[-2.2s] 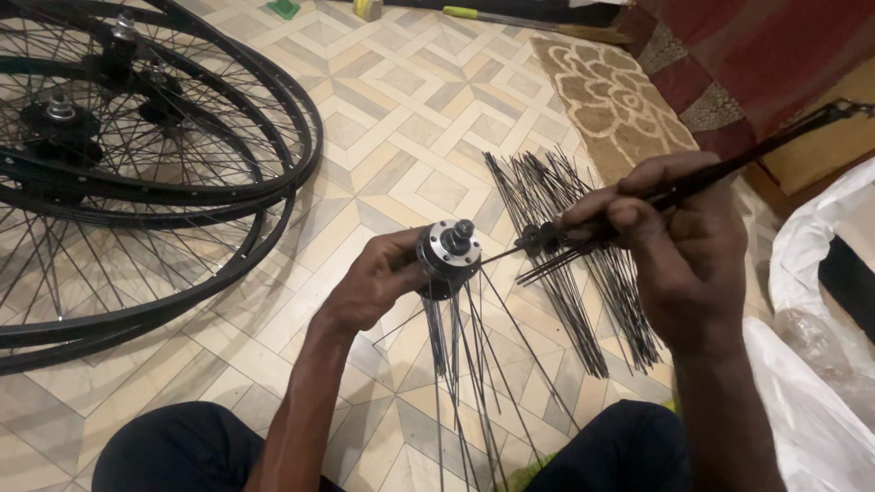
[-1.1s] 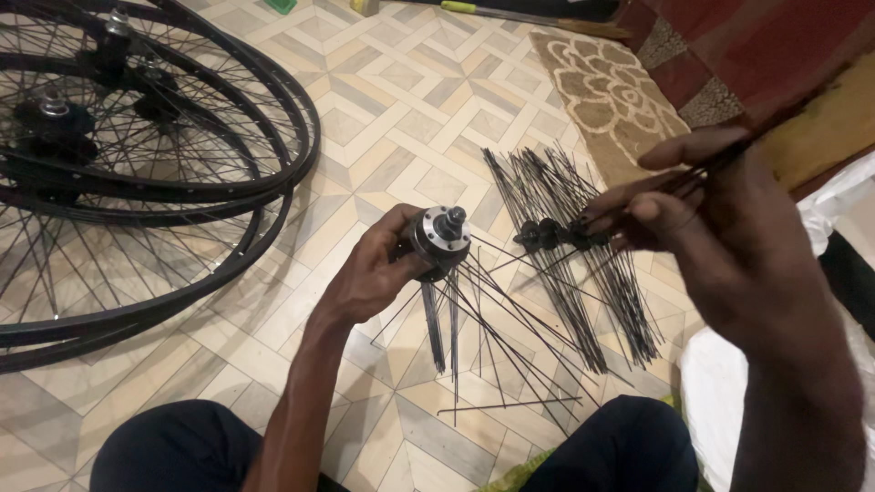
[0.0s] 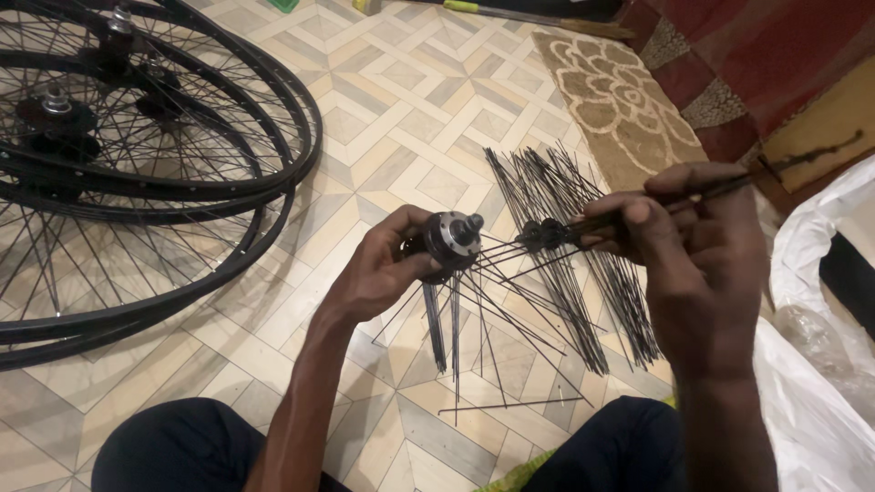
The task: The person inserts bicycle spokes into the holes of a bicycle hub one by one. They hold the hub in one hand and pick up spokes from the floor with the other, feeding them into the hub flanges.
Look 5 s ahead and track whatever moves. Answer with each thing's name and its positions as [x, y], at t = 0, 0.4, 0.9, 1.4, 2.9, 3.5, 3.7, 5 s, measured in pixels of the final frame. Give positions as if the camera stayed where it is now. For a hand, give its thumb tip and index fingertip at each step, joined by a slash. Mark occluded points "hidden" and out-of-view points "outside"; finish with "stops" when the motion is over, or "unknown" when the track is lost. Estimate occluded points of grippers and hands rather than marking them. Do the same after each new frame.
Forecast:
black bicycle hub with spokes: [450, 242] [458, 249] [460, 246] [451, 235] [459, 239] [455, 235] [434, 220] [400, 203]
bunch of black spokes: [663, 204] [659, 198] [593, 232] [630, 220] [619, 228] hidden hidden hidden
left hand: [436, 259]/[445, 231] [442, 267]/[451, 238] [445, 267]/[452, 236] [443, 256]/[444, 224] [454, 261]/[453, 231] [447, 257]/[447, 224] [434, 243]/[428, 205] [397, 218]/[371, 195]
right hand: [641, 194]/[656, 182] [637, 194]/[652, 177] [566, 250]/[558, 247] [602, 218]/[603, 206] [586, 228]/[588, 217] [515, 274]/[537, 238] [515, 325]/[516, 313] [500, 331]/[508, 309]

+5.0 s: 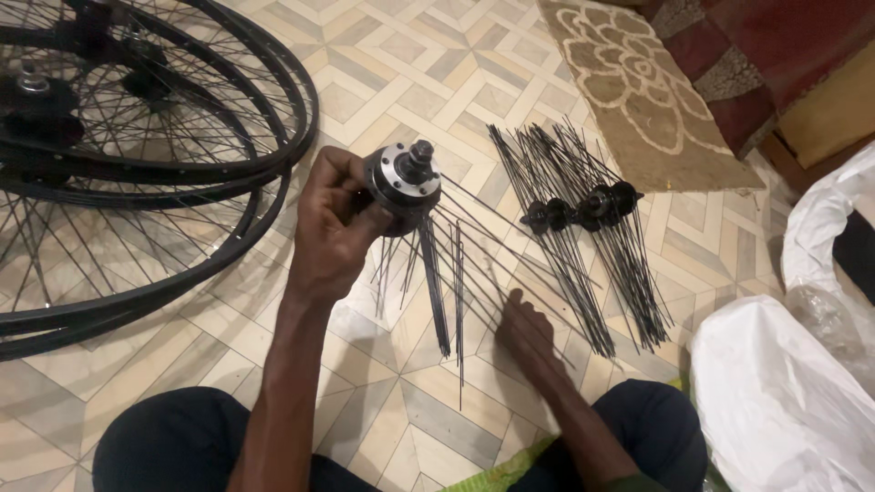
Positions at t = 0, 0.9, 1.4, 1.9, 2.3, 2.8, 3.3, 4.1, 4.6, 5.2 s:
black bicycle hub with spokes: [401, 184] [433, 214] [441, 212] [454, 216] [456, 218] [462, 235] [485, 272] [466, 244] [532, 230] [569, 389]
single black spoke: hidden hidden [710, 217] [637, 225] [569, 230] hidden hidden hidden hidden hidden
single black spoke: hidden hidden [597, 255] [578, 255] [598, 263] [616, 270] hidden hidden hidden hidden
left hand: [398, 200]/[370, 177] [418, 230]/[392, 206] [428, 228]/[402, 205] [441, 233]/[417, 212] [441, 234]/[419, 212] [433, 250]/[425, 226] [470, 291]/[474, 263] [451, 256]/[465, 227] [463, 223]/[532, 204] [602, 299]/[611, 338]
right hand: [504, 313]/[512, 291] [625, 288]/[616, 281] [617, 232]/[634, 209] [557, 235]/[566, 224] [549, 275]/[552, 267] [655, 219]/[645, 215] [485, 253]/[486, 234] [460, 383]/[454, 375] [492, 295]/[503, 280] [551, 203]/[568, 188]

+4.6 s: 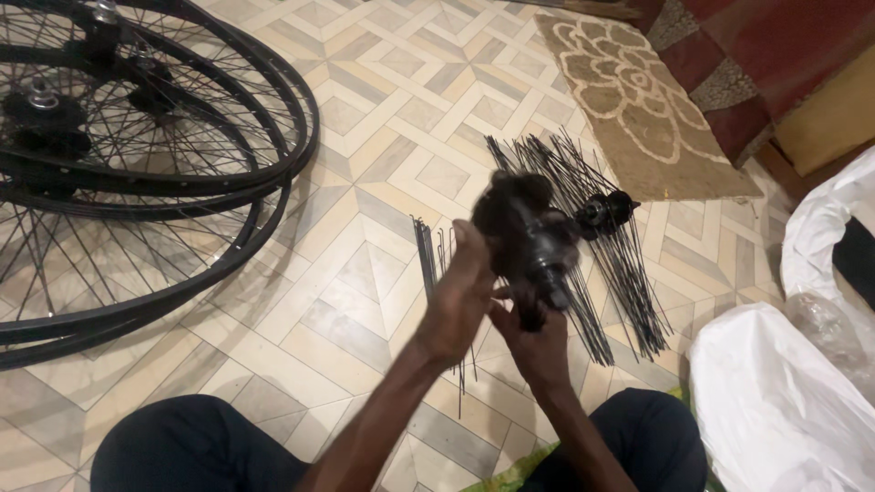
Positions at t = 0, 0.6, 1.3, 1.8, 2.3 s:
black bicycle hub with spokes: [528, 239] [566, 397] [422, 280] [417, 265] [421, 244]
small bundle of black spokes: [452, 322] [452, 322] [460, 314] [500, 330] [529, 344]
left hand: [457, 232]/[526, 213] [596, 306]/[606, 346] [397, 204]/[407, 214] [379, 200]/[383, 200] [375, 177]/[375, 178]
right hand: [490, 304]/[501, 289] [546, 212]/[562, 197] [452, 291]/[458, 281] [485, 298]/[485, 303] [536, 325]/[533, 311]

